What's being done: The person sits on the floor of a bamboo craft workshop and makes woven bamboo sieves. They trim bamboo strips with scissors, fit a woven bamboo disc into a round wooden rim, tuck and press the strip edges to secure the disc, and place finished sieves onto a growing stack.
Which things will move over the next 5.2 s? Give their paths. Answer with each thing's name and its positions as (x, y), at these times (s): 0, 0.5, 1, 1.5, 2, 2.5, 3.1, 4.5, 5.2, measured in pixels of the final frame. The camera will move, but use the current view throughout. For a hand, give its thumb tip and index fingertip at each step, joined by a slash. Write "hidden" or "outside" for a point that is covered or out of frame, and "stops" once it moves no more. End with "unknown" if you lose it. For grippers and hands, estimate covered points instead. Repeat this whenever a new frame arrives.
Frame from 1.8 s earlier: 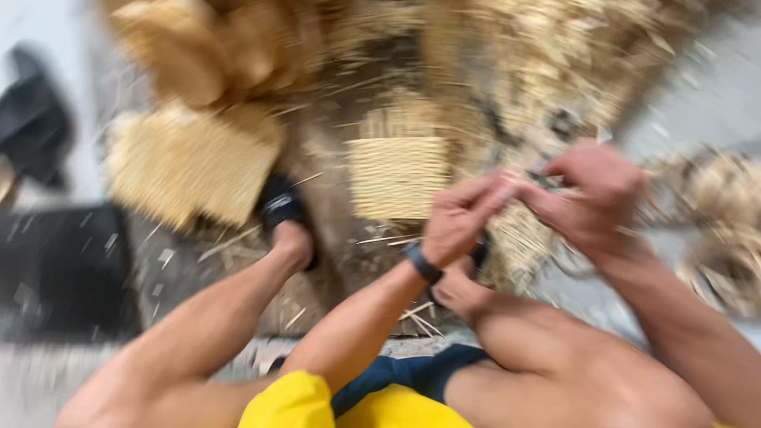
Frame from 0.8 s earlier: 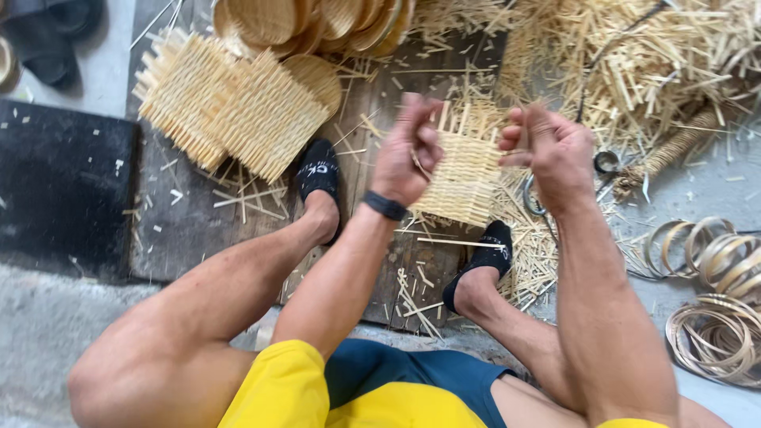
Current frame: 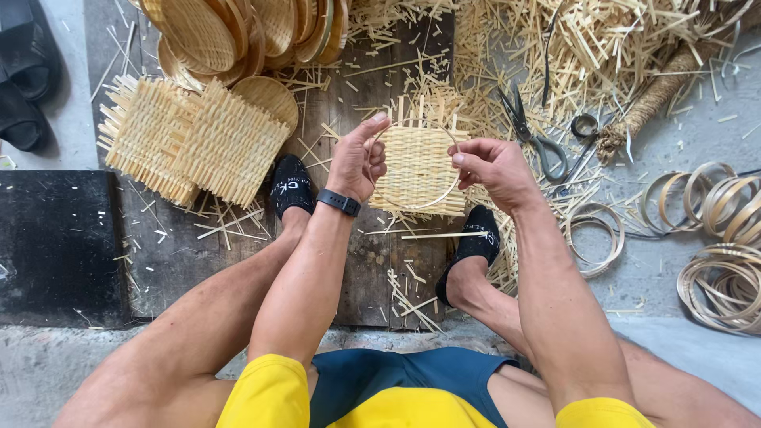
woven bamboo mat: (419, 169) (419, 169) (419, 169) (419, 169) (425, 170) (428, 177) (427, 171) (449, 145) (437, 156)
thin bamboo rim ring: (415, 164) (417, 174) (419, 174) (419, 176) (423, 178) (426, 183) (426, 179) hidden hidden
large metal scissors: (530, 138) (530, 138) (530, 138) (530, 138) (530, 138) (530, 138) (530, 138) (527, 142) (495, 168)
left hand: (382, 126)/(384, 131) (386, 160)/(383, 155) (388, 162)/(383, 157) (389, 164)/(385, 160) (431, 140)/(432, 135) (430, 147)/(431, 141) (435, 136)/(431, 142) (435, 182)/(437, 149) (424, 191)/(424, 158)
right hand: (457, 157)/(452, 155) (451, 167)/(454, 162) (451, 163)/(452, 161) (448, 160)/(453, 157) (410, 205)/(409, 223) (411, 205)/(409, 212) (447, 152)/(451, 163) (512, 186)/(511, 172) (473, 204)/(481, 217)

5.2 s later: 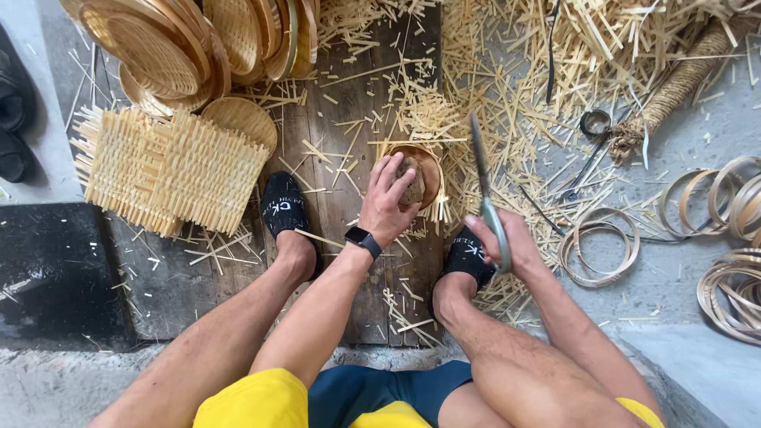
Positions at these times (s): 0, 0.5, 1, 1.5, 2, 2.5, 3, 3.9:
woven bamboo mat: (426, 176) (426, 179) (413, 176) (416, 179) (409, 176) stops
large metal scissors: (487, 202) (488, 183) (486, 173) (469, 169) (467, 170) (473, 178) (470, 173) (468, 171)
left hand: (417, 207)/(414, 173) (431, 205)/(420, 176) (417, 194)/(403, 158) (401, 201)/(414, 173) (426, 198)/(413, 168) (421, 201)/(399, 163) (413, 206)/(408, 165) (409, 211)/(418, 172)
right hand: (471, 221)/(481, 234) (502, 190)/(512, 184) (489, 190)/(516, 172) (496, 183)/(507, 169) (477, 190)/(504, 167) (488, 179)/(498, 176) (487, 176)/(499, 174) (474, 187)/(497, 164)

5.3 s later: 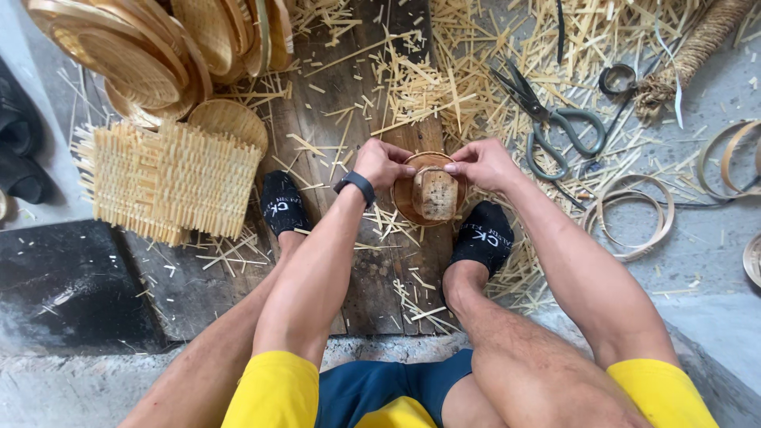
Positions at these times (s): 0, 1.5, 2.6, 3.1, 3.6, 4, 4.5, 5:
woven bamboo mat: (427, 187) (413, 172) hidden hidden hidden hidden hidden hidden
thin bamboo rim ring: (427, 185) (413, 172) hidden hidden hidden hidden hidden hidden
woven bamboo mat: (204, 180) (204, 180) (204, 180) (187, 162) (361, 157) (379, 157) (382, 168) (383, 169)
round wooden mould with block base: (430, 190) (448, 184) (418, 160) (400, 155) hidden hidden hidden hidden
left hand: (412, 170)/(410, 155) (385, 134)/(397, 145) (363, 141)/(349, 123) (234, 176)/(235, 167) (379, 183)/(396, 162) (362, 153)/(343, 143) (374, 165)/(359, 156) (370, 163)/(340, 147)
right hand: (440, 166)/(447, 160) (446, 175)/(435, 173) (437, 162)/(436, 146) (439, 160)/(435, 162) (446, 132)/(436, 137) (432, 148)/(435, 140) (444, 149)/(457, 129) (594, 183)/(631, 176)

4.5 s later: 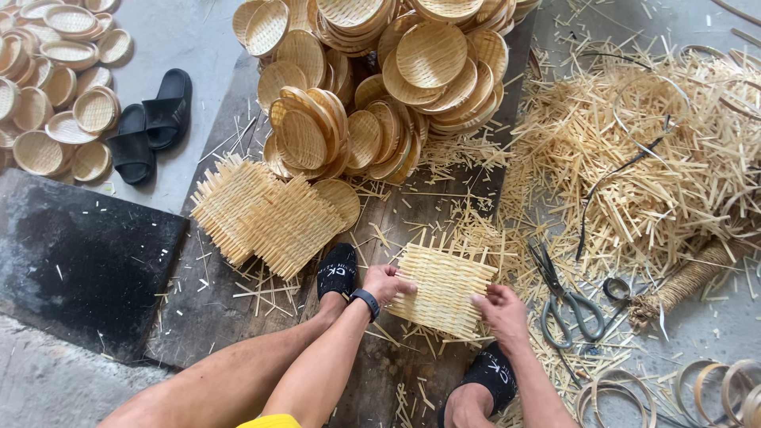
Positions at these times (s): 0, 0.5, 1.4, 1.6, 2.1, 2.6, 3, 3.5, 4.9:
woven bamboo mat: (442, 290) (439, 289) (448, 305) stops
thin bamboo rim ring: (616, 404) (620, 421) (563, 423) outside outside outside outside (488, 396) (471, 338)
left hand: (420, 287)/(409, 275) (415, 284)/(394, 262) (526, 277)/(549, 286) (472, 266)/(495, 282) (449, 259)/(466, 263) (456, 237)/(447, 302) (445, 247)/(442, 300) (439, 245)/(440, 263) (431, 243)/(434, 267)
right hand: (476, 299)/(488, 289) (586, 380)/(616, 388) (652, 314)/(636, 300) (573, 288)/(572, 273) (525, 278)/(512, 263) (464, 322)/(464, 318) (459, 311)/(467, 306) (522, 267)/(498, 278) (529, 270)/(516, 294)

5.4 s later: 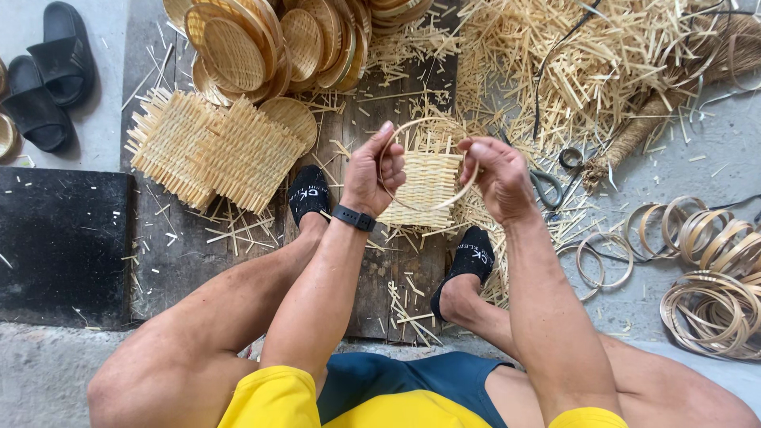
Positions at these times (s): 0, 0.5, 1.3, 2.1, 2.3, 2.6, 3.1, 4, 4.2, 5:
woven bamboo mat: (422, 188) (422, 188) (422, 188) (422, 188) (422, 188) (422, 188) (424, 188) (426, 193) (426, 193) (410, 203)
thin bamboo rim ring: (428, 163) (414, 192) (408, 194) (408, 191) (409, 191) (408, 193) (416, 193) (419, 197) (418, 197) (402, 211)
left hand: (385, 126)/(394, 146) (386, 180)/(383, 177) (382, 185)/(378, 174) (385, 181)/(379, 177) (386, 180)/(381, 177) (388, 180)/(382, 177) (422, 158)/(427, 149) (423, 160)/(423, 155) (424, 161)/(424, 154) (406, 171)/(399, 169)
right hand: (477, 146)/(466, 153) (444, 182)/(446, 177) (431, 180)/(437, 176) (429, 179)/(433, 178) (430, 179)/(435, 178) (426, 181)/(430, 178) (405, 212)/(401, 226) (405, 215)/(403, 224) (404, 215)/(407, 216) (391, 226)/(400, 233)

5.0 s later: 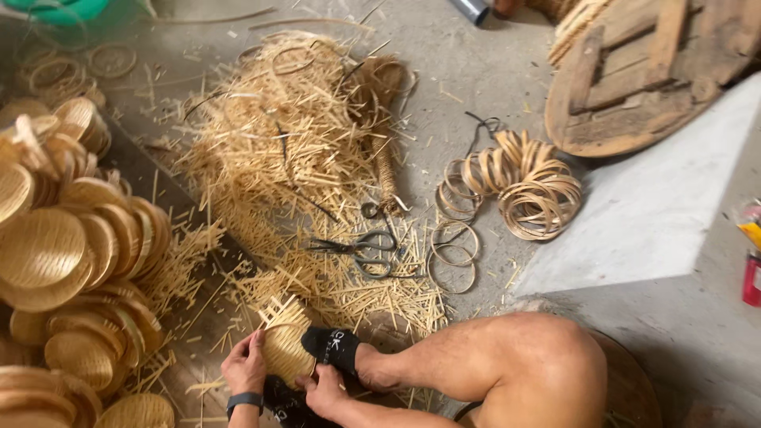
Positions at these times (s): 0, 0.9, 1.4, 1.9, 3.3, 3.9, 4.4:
woven bamboo mat: (287, 342) (288, 336) (276, 325) (286, 337) (289, 313) (283, 319) (284, 323)
thin bamboo rim ring: (289, 353) (287, 340) (272, 330) hidden hidden hidden hidden
round wooden mould with block base: hidden hidden hidden (280, 341) (281, 321) (285, 321) (287, 325)
large metal scissors: (356, 248) (356, 248) (356, 248) (356, 248) (327, 282) stops
left hand: (259, 325)/(256, 327) (251, 307)/(258, 312) (267, 310)/(254, 301) (303, 366)/(299, 361) (306, 326)/(273, 316) (302, 332)/(277, 312) (301, 339)/(267, 316)
right hand: (290, 375)/(306, 368) (279, 310)/(292, 310) (269, 239)/(283, 244) (356, 237)/(364, 233) (345, 290)/(348, 269) (344, 272)/(349, 265) (341, 276)/(344, 267)

